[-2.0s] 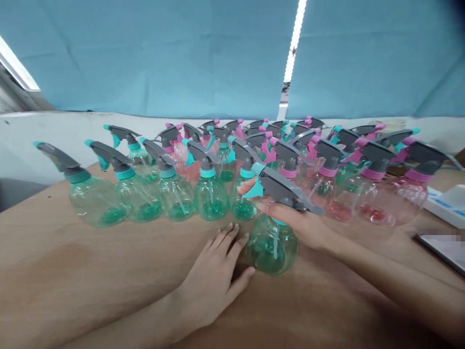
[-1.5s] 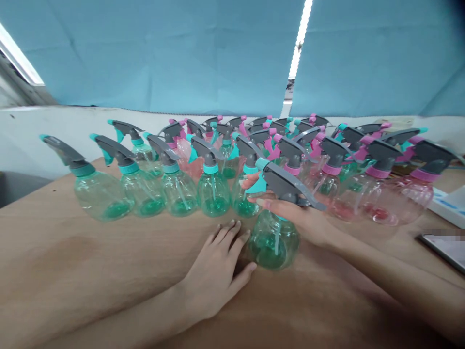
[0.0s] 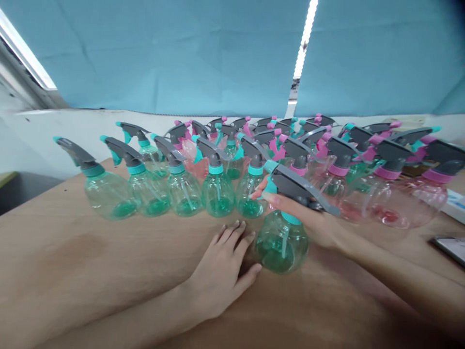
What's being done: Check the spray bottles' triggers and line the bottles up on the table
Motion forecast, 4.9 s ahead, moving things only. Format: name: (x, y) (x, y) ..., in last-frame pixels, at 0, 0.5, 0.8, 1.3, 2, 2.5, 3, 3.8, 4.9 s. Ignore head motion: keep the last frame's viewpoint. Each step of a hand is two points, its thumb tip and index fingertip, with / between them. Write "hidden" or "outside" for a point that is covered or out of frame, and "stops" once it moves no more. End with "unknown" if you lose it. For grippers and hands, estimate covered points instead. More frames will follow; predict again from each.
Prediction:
right hand: (263, 197)/(270, 202) (266, 198)/(270, 206) (262, 198)/(257, 194) (262, 199)/(261, 209) (260, 199)/(253, 203) (260, 200)/(257, 206) (262, 200)/(254, 202) unknown

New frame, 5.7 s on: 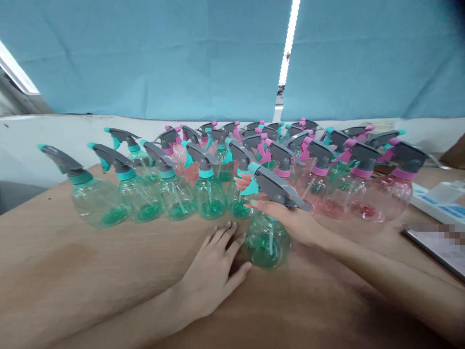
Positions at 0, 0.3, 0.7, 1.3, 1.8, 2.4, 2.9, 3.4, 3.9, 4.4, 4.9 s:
right hand: (251, 202)/(241, 197) (254, 201)/(243, 203) (257, 203)/(248, 197) (262, 208)/(261, 209) unknown

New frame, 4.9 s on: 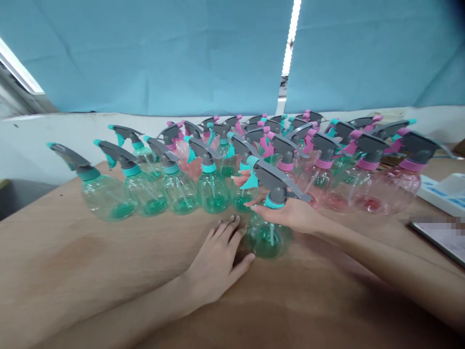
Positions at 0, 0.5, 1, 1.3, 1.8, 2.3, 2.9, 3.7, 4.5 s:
green spray bottle with grey head: (270, 215) (271, 215) (267, 216) (259, 221) (187, 286) (10, 308) (47, 214) (60, 207) (53, 199)
green spray bottle with grey head: (100, 186) (100, 186) (100, 186) (100, 186) (100, 186) (100, 186) (98, 201) (100, 202) (107, 267)
left hand: (252, 255)/(247, 232) (251, 255)/(248, 233) (254, 260)/(248, 228) (254, 263)/(245, 221) (207, 341)/(175, 269) (11, 348)/(2, 298) (60, 227)/(32, 210) (73, 222)/(39, 206) (103, 329)/(90, 261)
right hand: (251, 206)/(239, 201) (260, 207)/(241, 192) (252, 205)/(240, 198) (241, 212)/(236, 214) (157, 264)/(159, 222) outside/(28, 257) (50, 175)/(70, 155) (61, 176)/(69, 163) outside/(32, 221)

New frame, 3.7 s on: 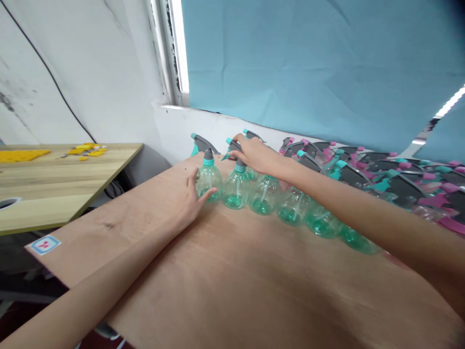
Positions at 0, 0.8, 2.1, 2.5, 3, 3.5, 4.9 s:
green spray bottle with grey head: (209, 174) (210, 164) stops
green spray bottle with grey head: (237, 179) (272, 238) hidden outside outside outside outside
left hand: (214, 188)/(197, 167) (282, 290)/(265, 228) (441, 344)/(414, 270) (425, 324)/(411, 272) (421, 321)/(405, 274) (411, 320)/(393, 282) (412, 319)/(394, 285)
right hand: (232, 152)/(233, 144) (278, 211)/(271, 185) unknown

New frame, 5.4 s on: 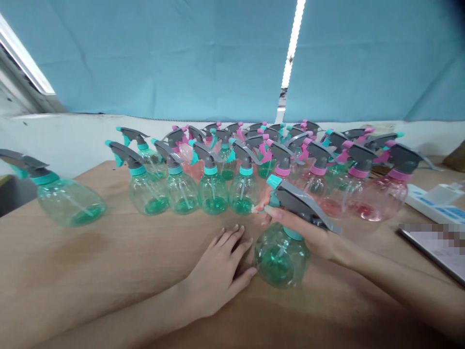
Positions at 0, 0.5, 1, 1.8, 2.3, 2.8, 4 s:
right hand: (270, 212)/(265, 220) (275, 214)/(276, 220) (268, 209)/(258, 200) (267, 210)/(257, 199) (268, 211)/(259, 209) stops

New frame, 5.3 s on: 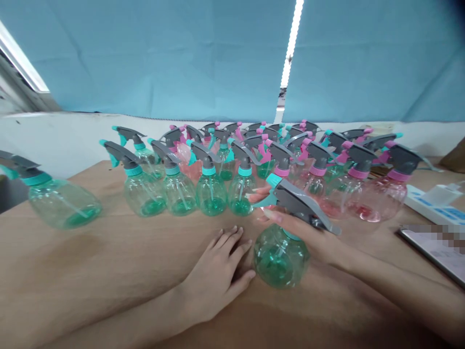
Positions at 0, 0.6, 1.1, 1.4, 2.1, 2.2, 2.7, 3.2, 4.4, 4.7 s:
right hand: (269, 214)/(258, 200) (267, 214)/(259, 202) (266, 215)/(259, 207) (269, 215)/(262, 213) (269, 213)/(263, 207) (268, 212)/(263, 200) (269, 211)/(263, 198) (268, 211)/(262, 196) (267, 214)/(258, 193) (267, 212)/(264, 200)

